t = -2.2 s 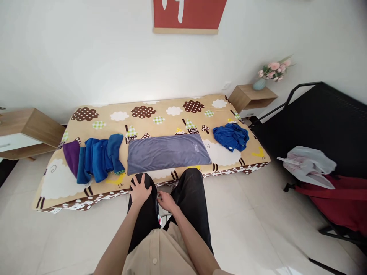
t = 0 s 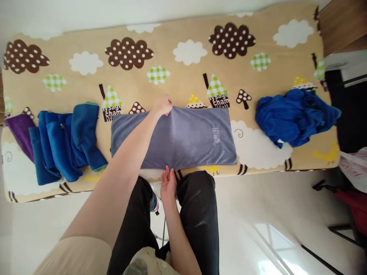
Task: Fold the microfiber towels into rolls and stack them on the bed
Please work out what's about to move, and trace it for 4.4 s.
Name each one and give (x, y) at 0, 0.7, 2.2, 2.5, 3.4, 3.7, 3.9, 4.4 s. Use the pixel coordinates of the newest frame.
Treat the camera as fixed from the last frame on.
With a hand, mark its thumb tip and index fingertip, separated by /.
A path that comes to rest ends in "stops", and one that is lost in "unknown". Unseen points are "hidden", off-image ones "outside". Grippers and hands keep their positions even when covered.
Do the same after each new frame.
gray microfiber towel: (174, 138) hidden hidden outside (90, 144) (129, 121) (155, 135) (158, 138)
right hand: (172, 169)/(170, 168) (292, 251)/(249, 197) unknown

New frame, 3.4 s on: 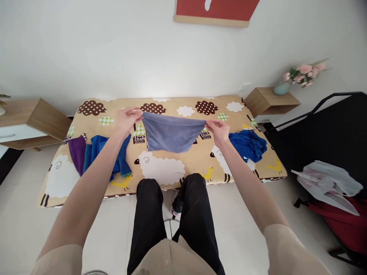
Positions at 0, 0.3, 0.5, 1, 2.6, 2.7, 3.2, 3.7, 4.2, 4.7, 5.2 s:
gray microfiber towel: (171, 132) (170, 133) (171, 150) (170, 154) (171, 155) (172, 155) (171, 154) (169, 152) stops
left hand: (145, 112)/(140, 110) (144, 144)/(141, 140) (152, 165)/(148, 163) (152, 171)/(149, 171) (157, 134)/(155, 135) (157, 135)/(155, 135) (158, 136)/(156, 135) (151, 133)/(150, 133) (162, 139)/(160, 134) (161, 155)/(159, 148) (152, 171)/(154, 164)
right hand: (206, 121)/(211, 122) (200, 144)/(202, 144) (190, 163)/(194, 164) (189, 170)/(194, 170) (186, 134)/(188, 136) (187, 134)/(188, 136) (183, 136)/(186, 137) (182, 130)/(182, 131) (175, 138)/(177, 133) (179, 154)/(179, 148) (188, 170)/(188, 164)

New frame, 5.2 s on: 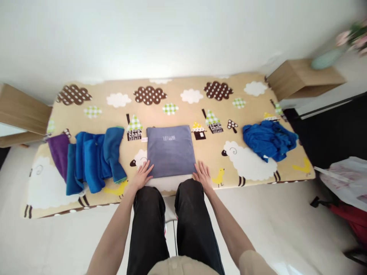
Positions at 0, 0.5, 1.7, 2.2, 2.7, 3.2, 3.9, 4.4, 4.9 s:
gray microfiber towel: (170, 151) (170, 151) (171, 150) (170, 152) (170, 155) (170, 155) (170, 158) stops
left hand: (151, 175)/(153, 165) (148, 205)/(141, 194) (147, 179)/(147, 174) (147, 175)/(146, 178) (145, 183)/(147, 181) (146, 183)/(146, 178) (147, 180)/(149, 178) (148, 176)/(149, 175) (148, 176)/(148, 178)
right hand: (194, 173)/(193, 164) (205, 192)/(202, 184) (196, 174)/(196, 169) (194, 171)/(197, 174) (198, 177)/(198, 176) (196, 177)/(195, 175) (194, 175)/(195, 174) (193, 173)/(196, 172) (193, 174)/(196, 177)

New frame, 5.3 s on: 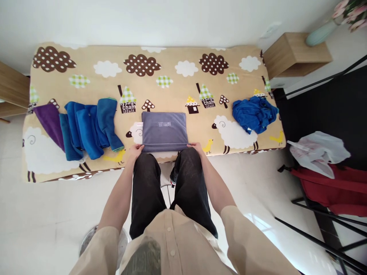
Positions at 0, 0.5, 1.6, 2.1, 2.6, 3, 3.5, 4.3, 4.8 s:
right hand: (186, 145)/(189, 147) (186, 146)/(189, 146) (190, 145)/(190, 144) (188, 149)/(181, 145) (186, 149)/(182, 144) (186, 148)/(182, 143) unknown

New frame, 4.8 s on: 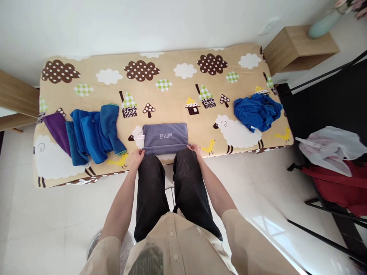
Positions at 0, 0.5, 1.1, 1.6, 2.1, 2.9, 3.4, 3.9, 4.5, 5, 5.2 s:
left hand: (144, 151)/(143, 152) (144, 151)/(143, 152) (144, 154)/(145, 150) (144, 156)/(148, 147) (143, 151)/(145, 146) (142, 147)/(143, 151) (144, 149)/(142, 148) (148, 151)/(147, 143) (143, 148)/(146, 141) (143, 141)/(142, 139) (143, 142)/(142, 140)
right hand: (187, 146)/(189, 149) (187, 146)/(189, 149) (192, 151)/(188, 146) (190, 150)/(185, 144) (186, 147)/(186, 144) (187, 140)/(192, 147) (187, 144)/(188, 142) (186, 146)/(183, 140) (186, 142)/(185, 138) (187, 136)/(187, 140) (186, 136)/(186, 139)

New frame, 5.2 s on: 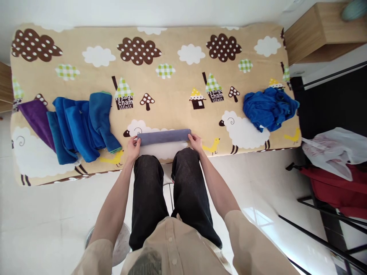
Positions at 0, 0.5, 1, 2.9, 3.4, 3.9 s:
gray microfiber towel: (165, 137) (164, 137) (162, 138) (94, 143) (103, 138) (115, 138)
left hand: (140, 139)/(138, 136) (141, 140)/(139, 141) (144, 139)/(141, 143) (98, 149)/(85, 122) (108, 142)/(106, 132) (108, 143)/(105, 132)
right hand: (188, 134)/(188, 137) (187, 135)/(189, 133) (178, 138)/(176, 133) unknown

